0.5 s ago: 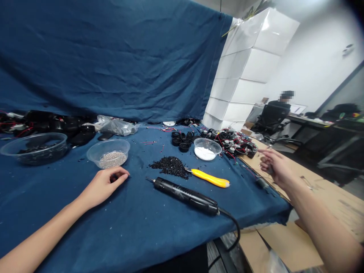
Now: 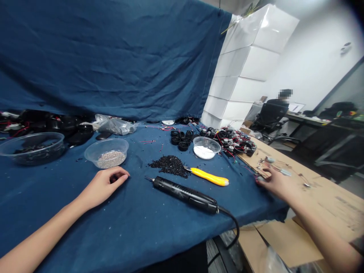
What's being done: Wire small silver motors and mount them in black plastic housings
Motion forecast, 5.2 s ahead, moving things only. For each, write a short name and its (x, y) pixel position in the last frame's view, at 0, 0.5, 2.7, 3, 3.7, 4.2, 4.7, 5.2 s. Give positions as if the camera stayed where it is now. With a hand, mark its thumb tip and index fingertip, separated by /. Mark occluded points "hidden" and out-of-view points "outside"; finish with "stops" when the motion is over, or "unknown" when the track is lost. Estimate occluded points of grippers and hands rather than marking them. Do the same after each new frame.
small silver motor with red wires: hidden hidden (304, 154) (289, 156) (253, 160) (217, 158) (177, 163) (144, 195)
small silver motor with wires: (259, 180) (264, 164) (290, 153) (270, 161) (230, 178) stops
round black plastic housing: (183, 146) (183, 146) (183, 146) (183, 146) (183, 146) (183, 139) (132, 181) (118, 174)
left hand: (130, 176)/(129, 178) (131, 176)/(129, 179) (132, 178)/(130, 180) (132, 177)/(130, 179) (164, 157)/(164, 156) (185, 143)/(183, 143) (136, 163)/(146, 168) (125, 158)/(132, 170)
right hand: (258, 178)/(262, 171) (256, 161)/(260, 154) (281, 149)/(302, 146) unknown

